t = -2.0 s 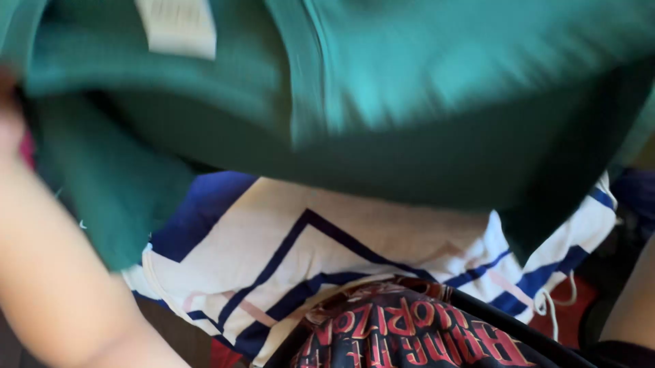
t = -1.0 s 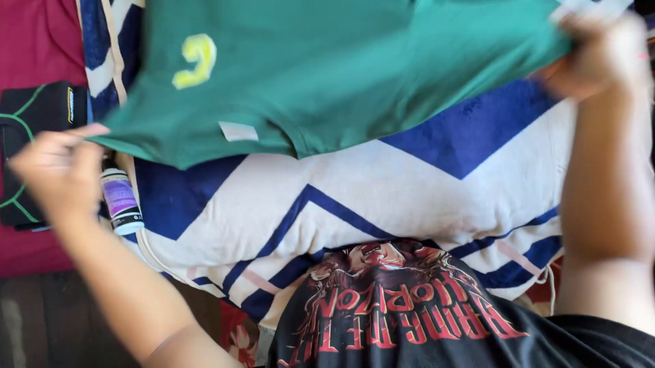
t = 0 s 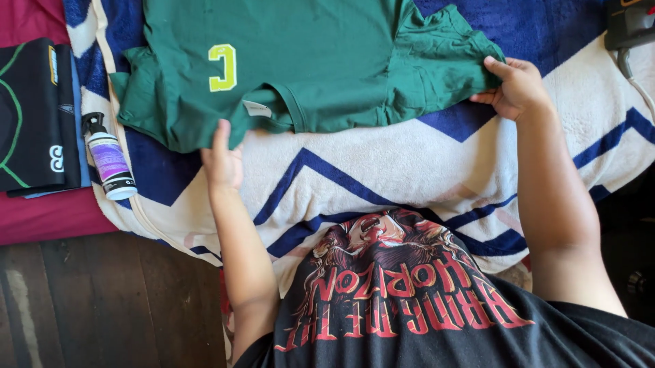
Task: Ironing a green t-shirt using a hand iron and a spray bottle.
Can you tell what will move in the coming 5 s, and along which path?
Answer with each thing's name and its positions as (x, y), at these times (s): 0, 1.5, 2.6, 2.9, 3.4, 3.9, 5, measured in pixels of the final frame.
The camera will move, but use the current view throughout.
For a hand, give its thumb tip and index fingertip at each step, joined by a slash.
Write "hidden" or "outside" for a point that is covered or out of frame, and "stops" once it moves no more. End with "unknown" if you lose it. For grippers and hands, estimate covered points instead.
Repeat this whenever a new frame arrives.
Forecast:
green t-shirt: (281, 36) (288, 42) (276, 13) (271, 10) (276, 5) (264, 4) (260, 5)
left hand: (223, 125)/(214, 108) (306, 153)/(289, 132) (404, 46)/(401, 32) (425, 33)/(412, 22) (423, 37)/(423, 13) (408, 24)/(407, 20) (408, 25)/(399, 17)
right hand: (491, 58)/(482, 63) (490, 80)/(491, 86) (457, 45)/(474, 29) (473, 69)/(496, 78) (439, 71)/(441, 49) (444, 26)/outside (452, 14)/(461, 16)

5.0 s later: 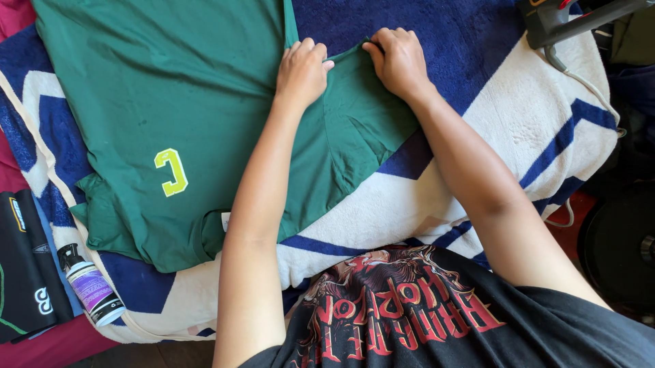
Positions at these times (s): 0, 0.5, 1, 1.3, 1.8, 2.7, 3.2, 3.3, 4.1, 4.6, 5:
green t-shirt: (189, 97) (190, 98) (192, 100) (204, 96) stops
left hand: (333, 64)/(323, 60) (338, 61)/(327, 57) (331, 64)/(328, 60) (353, 81)/(354, 57) (405, 174)/(418, 133) (358, 162)/(360, 137) (350, 168)/(346, 164) (351, 174)/(348, 168) (361, 194)/(357, 148) (358, 155)/(361, 121) (371, 165)/(385, 140)
right hand: (366, 45)/(375, 45) (393, 65)/(405, 64) (361, 81)/(374, 49) (378, 74)/(385, 43) (409, 70)/(412, 43) (394, 147)/(364, 118) (416, 93)/(396, 72) (420, 92)/(398, 72) (437, 89)/(412, 67) (419, 79)/(435, 76) (423, 78)/(431, 80)

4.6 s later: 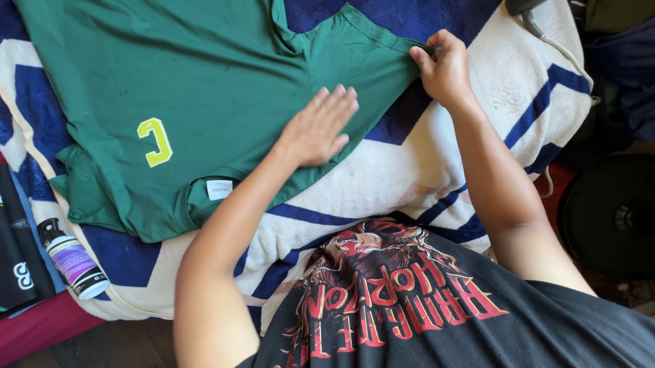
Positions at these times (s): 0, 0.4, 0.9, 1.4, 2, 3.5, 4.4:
spray bottle with purple label: (74, 262) (74, 262) (74, 262) (74, 262) (74, 262) (396, 191) (394, 197)
left hand: (347, 134)/(351, 97) (360, 144)/(375, 118) (402, 130)/(391, 88) (361, 73)/(356, 38) (288, 92)/(262, 52) (331, 205)/(319, 187) (263, 195)/(260, 189)
right hand: (412, 52)/(428, 49) (416, 51)/(425, 53) (332, 96)/(321, 69) (368, 74)/(371, 38) (355, 111)/(364, 75) (378, 184)/(394, 142) (384, 206)/(384, 183)

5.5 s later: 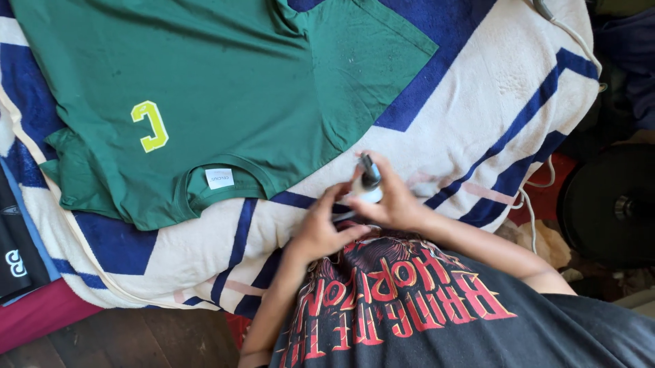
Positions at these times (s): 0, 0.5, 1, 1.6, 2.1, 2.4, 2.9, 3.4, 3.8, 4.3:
spray bottle with purple label: (366, 189) (256, 234) (266, 216) (290, 196) (295, 204) stops
clothes iron: hidden hidden (445, 36) (408, 75) (398, 88) (400, 90) (414, 79) (484, 39) (370, 127) (311, 99)
left hand: (364, 228)/(347, 183) (269, 240)/(257, 218) (278, 220)/(271, 200) (297, 202)/(305, 182) (303, 197)/(310, 173) (302, 198)/(311, 172) (302, 200)/(313, 173) (303, 200)/(313, 174) stops
right hand: (351, 202)/(359, 154) outside (440, 43)/(466, 7) (392, 103)/(410, 72) (387, 118)/(409, 89) (384, 127)/(404, 95) (394, 102)/(413, 75) (475, 40)/(516, 23) (389, 113)/(388, 60) (351, 70)/(345, 19)

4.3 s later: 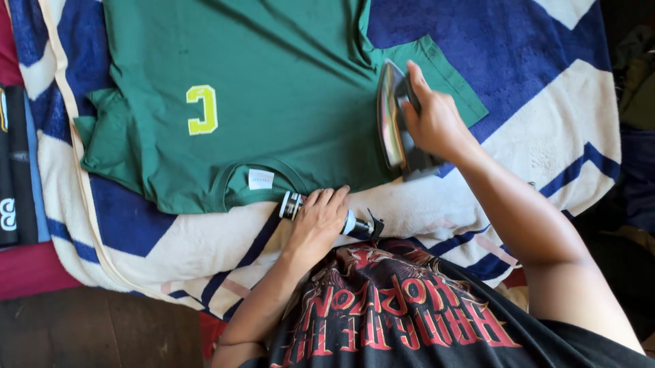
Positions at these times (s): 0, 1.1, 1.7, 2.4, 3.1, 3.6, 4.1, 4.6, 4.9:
clothes iron: (406, 123) (397, 122) (410, 112) (456, 90) (461, 93) (445, 66) (448, 112) (451, 117) (439, 108)
right hand: (406, 104)/(413, 60) (395, 103)/(401, 60) (408, 95)/(406, 53) (466, 67)/(458, 32) (472, 73)/(465, 34) (455, 47)/(466, 30) (459, 114)/(455, 101) (460, 118)/(452, 102) (447, 94)/(445, 77)

